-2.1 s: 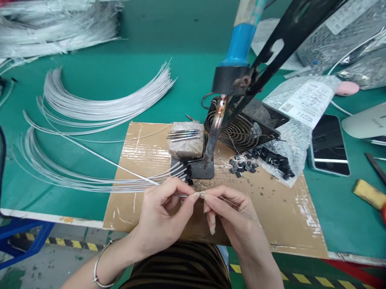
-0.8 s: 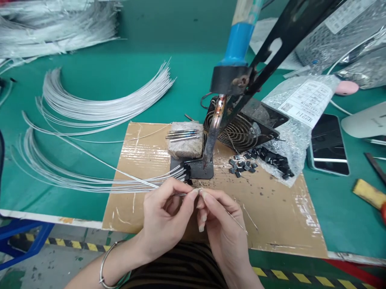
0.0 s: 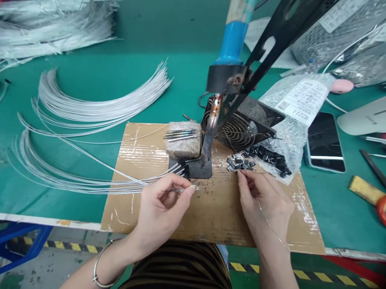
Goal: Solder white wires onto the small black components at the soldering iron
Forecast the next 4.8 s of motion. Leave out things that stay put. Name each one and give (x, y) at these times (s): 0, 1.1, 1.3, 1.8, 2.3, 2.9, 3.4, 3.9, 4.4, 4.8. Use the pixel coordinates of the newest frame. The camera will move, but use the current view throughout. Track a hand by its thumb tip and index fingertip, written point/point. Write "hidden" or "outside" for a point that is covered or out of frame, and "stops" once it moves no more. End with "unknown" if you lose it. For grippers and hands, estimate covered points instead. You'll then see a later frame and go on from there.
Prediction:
pair of white wires: (106, 165) (111, 161) (112, 160) (114, 160) (115, 159) (115, 157) stops
small black component: (239, 170) (207, 192) (207, 193) (207, 193) (208, 188) (205, 175) (204, 168) stops
thin silver solder wire: (264, 214) (243, 212) (242, 214) (240, 214) (240, 206) (239, 213) (238, 208) (241, 206) stops
left hand: (191, 188)/(192, 195) (202, 192)/(202, 201) (202, 193)/(203, 201) (202, 192)/(202, 202) (201, 188)/(202, 195) (200, 177)/(199, 181) (197, 170)/(196, 175) (198, 168)/(198, 171) stops
right hand: (241, 173)/(238, 176) (211, 191)/(206, 188) (208, 192)/(204, 186) (209, 193)/(204, 186) (233, 191)/(216, 176) (221, 191)/(226, 205) (217, 186)/(222, 197) (219, 183)/(224, 195) stops

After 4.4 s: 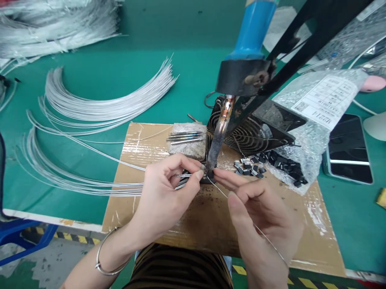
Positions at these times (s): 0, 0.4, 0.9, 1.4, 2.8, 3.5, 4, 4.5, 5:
thin silver solder wire: (252, 222) (251, 222) (251, 223) (251, 223) (250, 223) (246, 228) (244, 228) stops

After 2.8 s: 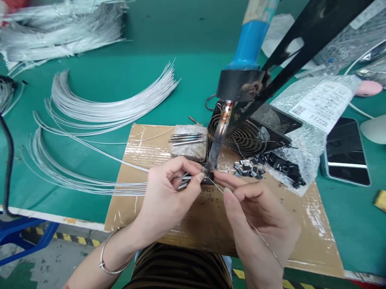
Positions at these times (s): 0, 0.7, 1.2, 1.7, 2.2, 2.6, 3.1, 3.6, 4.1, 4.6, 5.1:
pair of white wires: (118, 160) (118, 159) (118, 160) (117, 160) (117, 160) (117, 160) (117, 161) (101, 188) hidden hidden hidden
small black component: (210, 175) (209, 176) (210, 176) (209, 176) (210, 176) (210, 177) (208, 177) (192, 188) stops
thin silver solder wire: (249, 221) (245, 225) (243, 226) (241, 226) (241, 226) (240, 226) (239, 228) (280, 223) (288, 219) (289, 219) (295, 221)
pair of white wires: hidden hidden hidden hidden hidden hidden hidden hidden hidden (94, 133) (82, 136)
left hand: (201, 178)/(201, 184) (202, 177)/(202, 183) (203, 177)/(204, 184) (203, 178)/(204, 184) (203, 178)/(204, 184) (202, 179)/(205, 185) (200, 179)/(202, 185) (172, 179)/(178, 181) (154, 135)/(154, 134) (148, 110)/(149, 114) (136, 107)/(137, 115)

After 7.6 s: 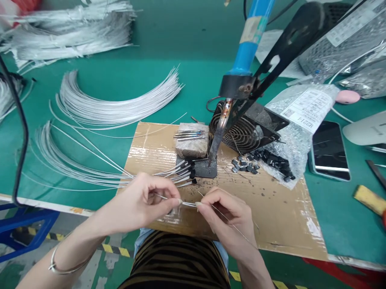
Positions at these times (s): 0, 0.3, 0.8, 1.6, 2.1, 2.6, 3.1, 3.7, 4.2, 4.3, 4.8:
thin silver solder wire: (229, 222) (229, 224) (237, 213) (233, 209) (233, 205) (232, 203) (231, 206) (232, 204) stops
pair of white wires: (118, 166) (121, 164) (126, 161) stops
left hand: (184, 202)/(179, 213) (199, 200)/(196, 211) (200, 189)/(196, 197) (201, 189)/(196, 193) (201, 192)/(194, 201) (203, 191)/(197, 199) (204, 190)/(198, 198) (199, 189)/(199, 197) (199, 187)/(198, 193) (199, 186)/(198, 192) (200, 187)/(200, 194)
right hand: (195, 205)/(202, 219) (201, 200)/(202, 213) (224, 191)/(207, 190) (205, 194)/(201, 190) (208, 194)/(203, 198) (210, 192)/(203, 197) (212, 189)/(205, 197) (212, 188)/(205, 196) (216, 185)/(204, 187) (213, 186)/(205, 188) (211, 188)/(207, 190)

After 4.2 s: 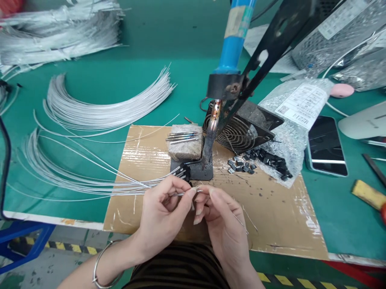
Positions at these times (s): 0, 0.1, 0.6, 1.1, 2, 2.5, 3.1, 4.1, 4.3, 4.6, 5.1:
thin silver solder wire: (229, 210) (229, 211) (230, 211) (235, 207) (228, 211) (264, 216) (269, 212) (243, 216) (241, 215) stops
pair of white wires: (113, 171) (114, 171) (114, 170) (114, 167) (114, 169) (114, 170) (114, 169) (119, 168) (119, 167) (119, 164) (122, 158)
small black component: hidden hidden hidden hidden hidden (231, 170) hidden (206, 195) (209, 194) (208, 185) (206, 174)
left hand: (193, 192)/(192, 199) (193, 191)/(192, 198) (194, 193)/(195, 200) (195, 196)/(193, 205) (194, 195)/(193, 202) (193, 193)/(195, 195) (191, 193)/(194, 199) (201, 196)/(202, 205) (202, 193)/(202, 202) (200, 187)/(199, 194) (201, 177)/(198, 182)
right hand: (209, 191)/(198, 193) (206, 192)/(199, 193) (204, 194)/(201, 196) (205, 195)/(202, 204) (205, 195)/(201, 199) (232, 174)/(232, 177) (228, 178)/(230, 180) (207, 191)/(207, 192) (217, 190)/(207, 187) (234, 193)/(223, 185) (220, 189)/(223, 203)

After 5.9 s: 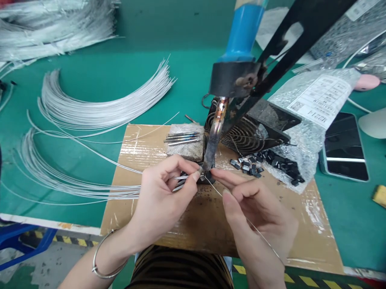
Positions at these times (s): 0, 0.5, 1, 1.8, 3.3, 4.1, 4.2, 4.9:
right hand: (222, 192)/(228, 206) (221, 192)/(228, 207) (220, 193)/(226, 208) (218, 193)/(225, 210) (218, 192)/(223, 212) (216, 191)/(221, 209) (216, 191)/(220, 208) (215, 192)/(217, 205)

